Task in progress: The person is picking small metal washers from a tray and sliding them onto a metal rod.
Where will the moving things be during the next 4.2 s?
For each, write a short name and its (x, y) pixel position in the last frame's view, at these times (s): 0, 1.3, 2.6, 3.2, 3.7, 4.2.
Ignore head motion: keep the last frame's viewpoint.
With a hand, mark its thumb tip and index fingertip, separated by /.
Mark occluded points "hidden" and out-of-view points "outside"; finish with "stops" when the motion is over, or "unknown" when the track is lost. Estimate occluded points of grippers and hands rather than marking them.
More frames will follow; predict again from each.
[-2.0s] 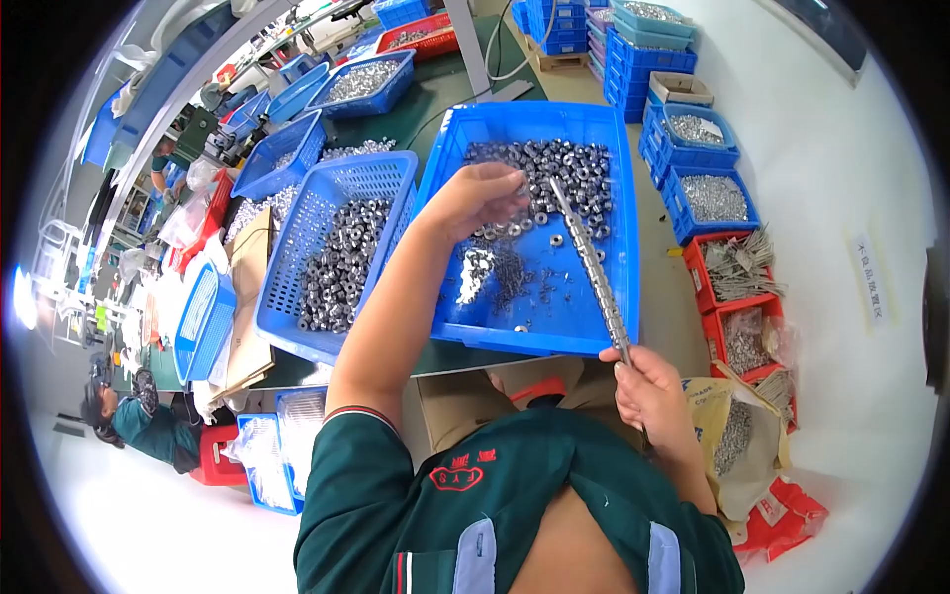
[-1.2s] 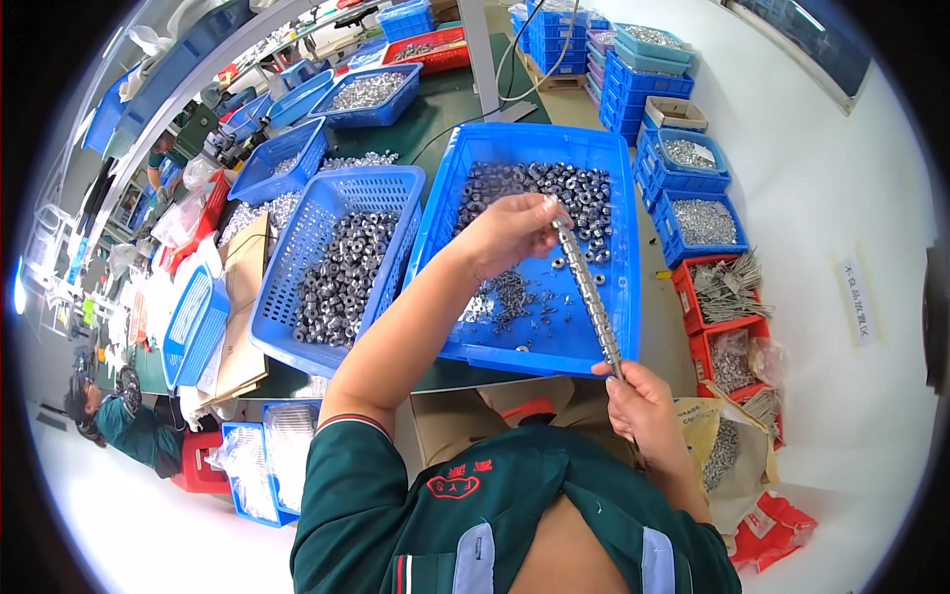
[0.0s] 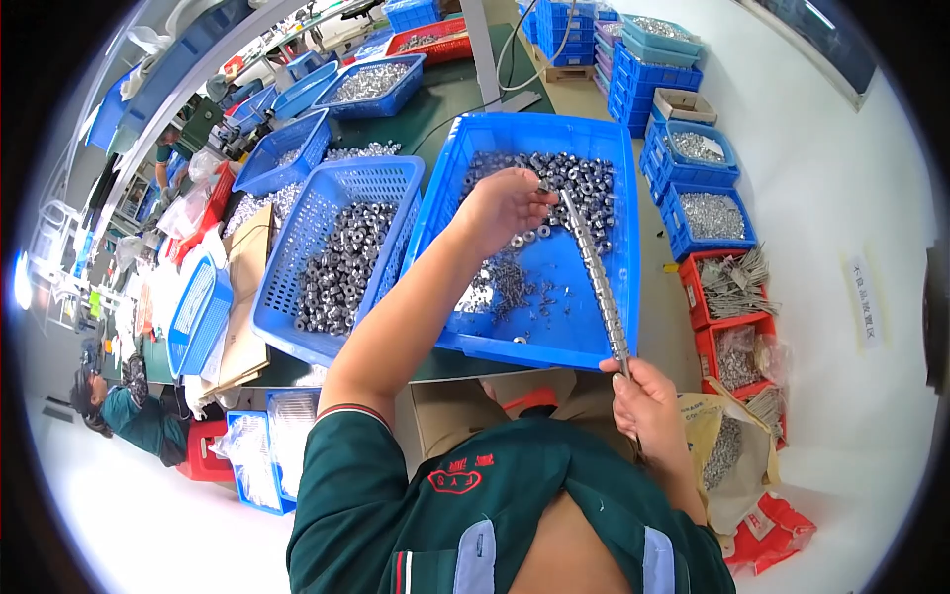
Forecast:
long metal rod: (613, 324) (600, 317) (377, 243) (354, 301) (599, 272) (646, 313)
stack of metal washers: (603, 293) (591, 288) (357, 238) (366, 263) hidden hidden
left hand: (533, 180)/(535, 179) (541, 195)/(558, 181) (363, 241)/(376, 214) (359, 263)/(362, 248) (386, 196)/(398, 170) (523, 240)/(525, 233)
right hand: (619, 380)/(605, 371) (619, 376)/(595, 378) (356, 231)/(356, 235) (359, 302)/(361, 314) (608, 350)/(597, 345) (640, 378)/(630, 369)

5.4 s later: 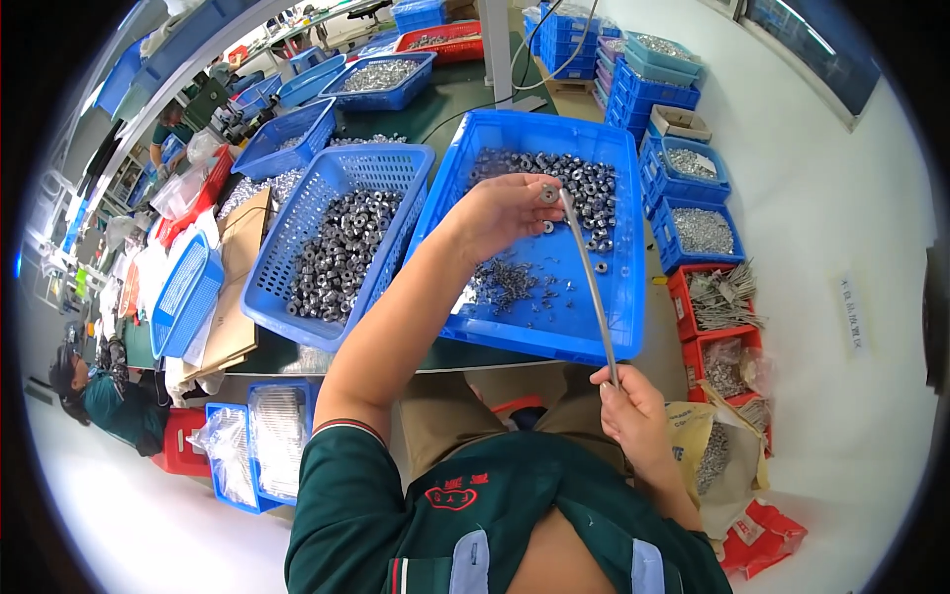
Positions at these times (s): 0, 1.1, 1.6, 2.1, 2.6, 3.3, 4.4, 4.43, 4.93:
long metal rod: (604, 327) (622, 299) (625, 296) (622, 295) (605, 299) (609, 300) (594, 317) (593, 316) (605, 296)
small metal washer: (549, 195) (614, 254) (619, 263) (619, 284) (608, 308) (605, 290) (580, 286) (579, 283) (597, 268)
small metal washer: hidden hidden hidden hidden hidden hidden (540, 192) (545, 204) (593, 256)
left hand: (542, 186)/(556, 183) (550, 215)/(554, 213) (555, 315)/(566, 302) (525, 262)/(541, 250) (465, 277)/(468, 272) (514, 329)/(515, 326) (528, 189)/(546, 183) (536, 199)/(553, 194) (560, 214)/(568, 217)
right hand: (608, 389)/(597, 381) (622, 350)/(607, 348) (624, 357)/(610, 352) (632, 373)/(616, 367) (624, 388)/(608, 378) (622, 374)/(608, 367) (604, 379)/(590, 375) (604, 375)/(589, 372) (606, 343)/(591, 337)

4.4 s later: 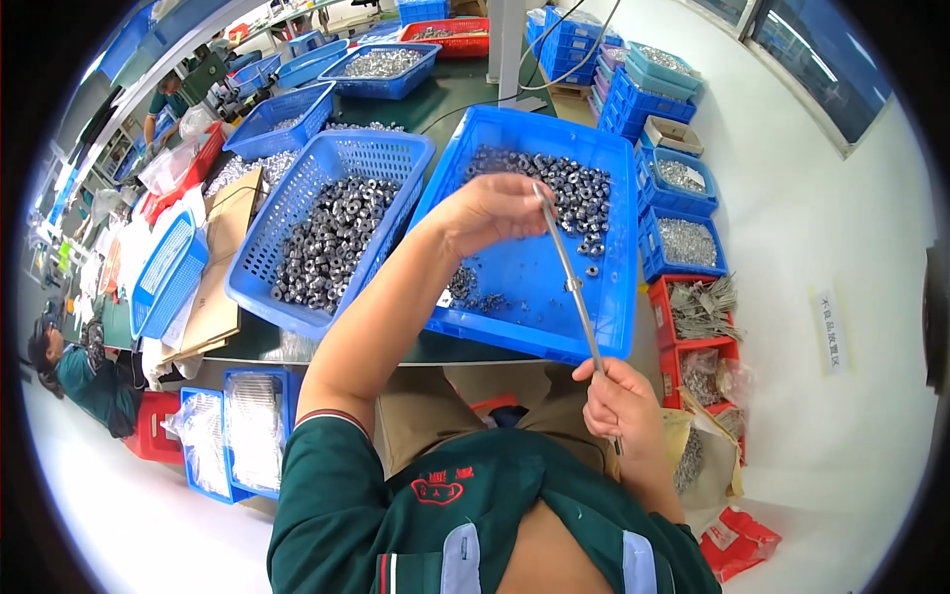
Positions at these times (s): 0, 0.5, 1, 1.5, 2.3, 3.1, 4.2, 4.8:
long metal rod: (585, 318) (598, 299) (609, 308) (601, 314) (599, 311) (588, 318) (577, 331) (594, 330)
small metal washer: (573, 285) (592, 271) (606, 288) (598, 293) (595, 292) (587, 315) (571, 314) (591, 318)
small metal washer: (545, 205) (589, 260) (604, 279) (596, 282) (593, 282) (584, 304) (568, 304) (590, 306)
small metal washer: hidden hidden hidden hidden hidden (531, 181) (531, 196) (510, 166)
left hand: (537, 200)/(553, 196) (559, 216)/(565, 220) (492, 225)/(493, 218) (487, 253)/(493, 240) (508, 225)/(517, 212) (519, 166)/(542, 175) (525, 186)/(535, 196) (496, 150)/(519, 167)
right hand: (593, 377)/(578, 374) (597, 345)/(582, 339) (605, 354)/(595, 341) (597, 361)/(589, 343) (596, 361)/(588, 343) (598, 385)/(585, 361) (588, 383)/(568, 373) (595, 385)/(579, 377)

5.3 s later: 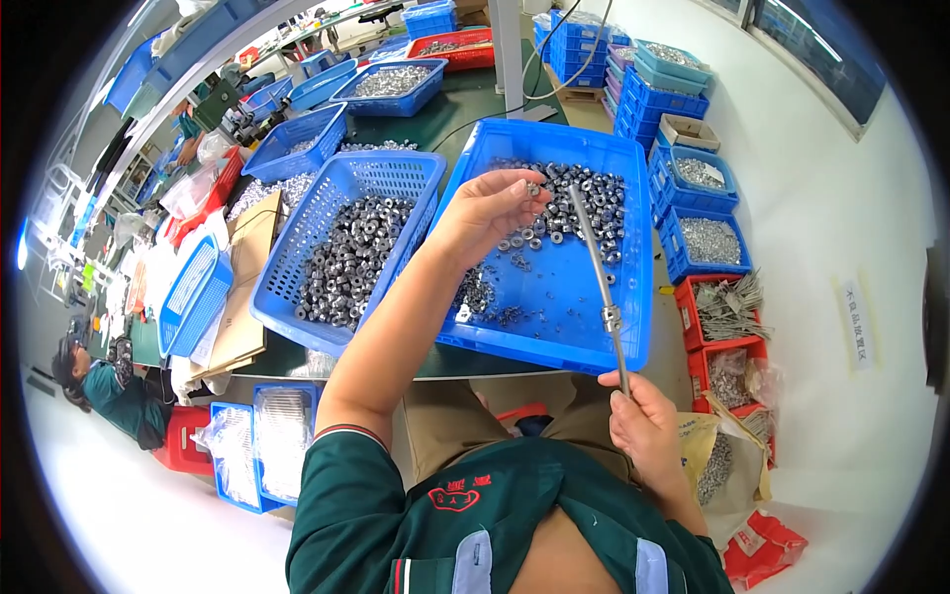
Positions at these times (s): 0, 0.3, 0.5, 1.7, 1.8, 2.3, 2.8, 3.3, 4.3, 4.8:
long metal rod: (613, 325) hidden hidden (634, 310) (637, 312) (615, 325) (581, 329) (588, 338) (622, 312) (619, 312)
small metal washer: (613, 325) hidden hidden (639, 327) (640, 323) (621, 341) (587, 346) (588, 338) (627, 332) (623, 333)
small metal washer: (612, 313) hidden hidden (636, 317) (638, 313) (618, 330) (583, 336) (583, 327) (625, 322) (621, 323)
small metal washer: (533, 189) (528, 199) (524, 197) (534, 232) (534, 233) (532, 220) (519, 208) (544, 228) (622, 306) (618, 308)
left hand: (521, 184)/(538, 178) (517, 197)/(534, 182) (509, 194)/(531, 183) (522, 241)/(535, 220) (522, 244)/(535, 218) (519, 223)/(522, 210) (506, 206)/(522, 207) (537, 230)/(551, 233) (503, 217)/(506, 209) (493, 250)/(497, 239)

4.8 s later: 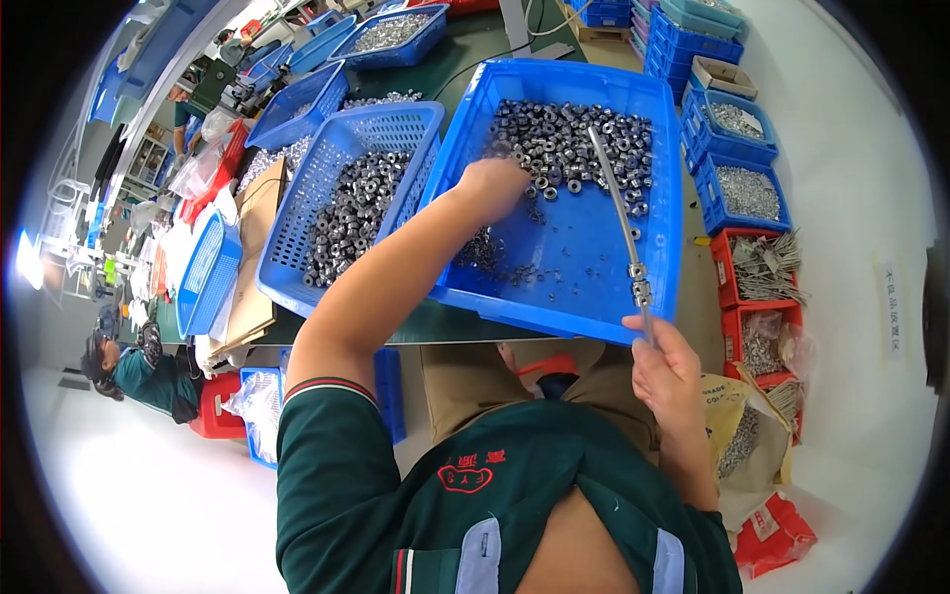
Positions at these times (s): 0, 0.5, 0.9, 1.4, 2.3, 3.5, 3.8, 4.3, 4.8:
long metal rod: (640, 276) (636, 276) (624, 299) (610, 295) (621, 278) (630, 280) (633, 277) (640, 280) (631, 274)
small metal washer: (645, 301) (642, 302) (634, 332) (624, 333) (629, 311) (637, 316) (641, 313) (646, 317) (639, 313)
small metal washer: (643, 289) (639, 289) (632, 320) (619, 321) (626, 299) (635, 304) stops
small metal washer: (639, 272) (634, 273) (627, 305) (613, 303) (623, 286) (632, 292) (635, 289) (642, 294) (634, 291)
small metal washer: hidden (554, 183) (539, 147) (534, 152) (620, 274) (630, 281) (633, 278) (640, 283) (631, 280)
left hand: (507, 201)/(512, 189) (555, 191)/(561, 171) (525, 141)/(543, 139) (520, 151)/(534, 143) (583, 246)/(591, 236) (488, 196)/(497, 192) (492, 197)/(499, 193) (580, 207)/(583, 188) (492, 176)/(500, 174)

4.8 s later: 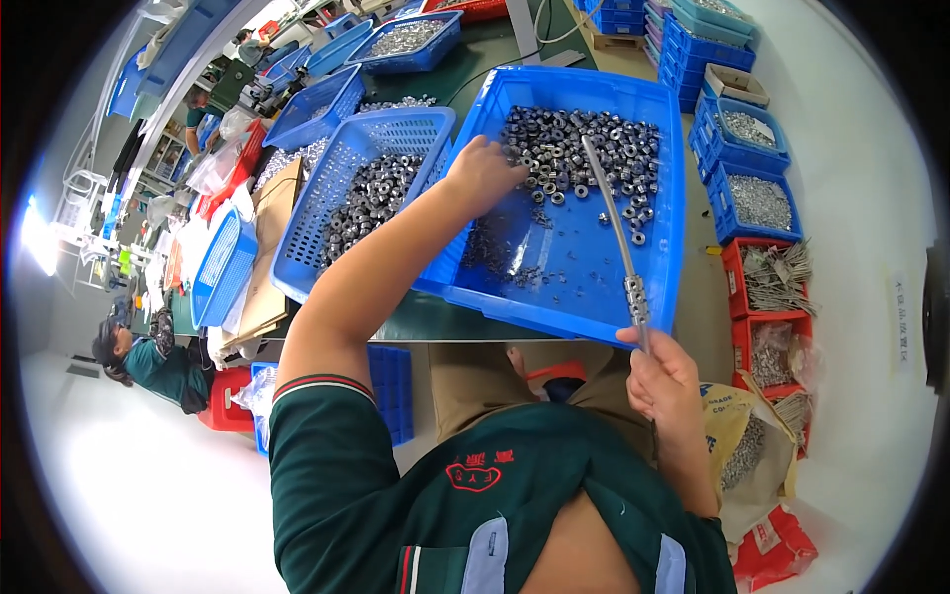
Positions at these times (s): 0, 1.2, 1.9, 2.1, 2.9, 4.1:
left hand: (502, 181)/(510, 179) (542, 252)/(558, 233) (512, 178)/(521, 176) (488, 198)/(492, 194) (499, 180)/(516, 174) (523, 244)/(540, 229)

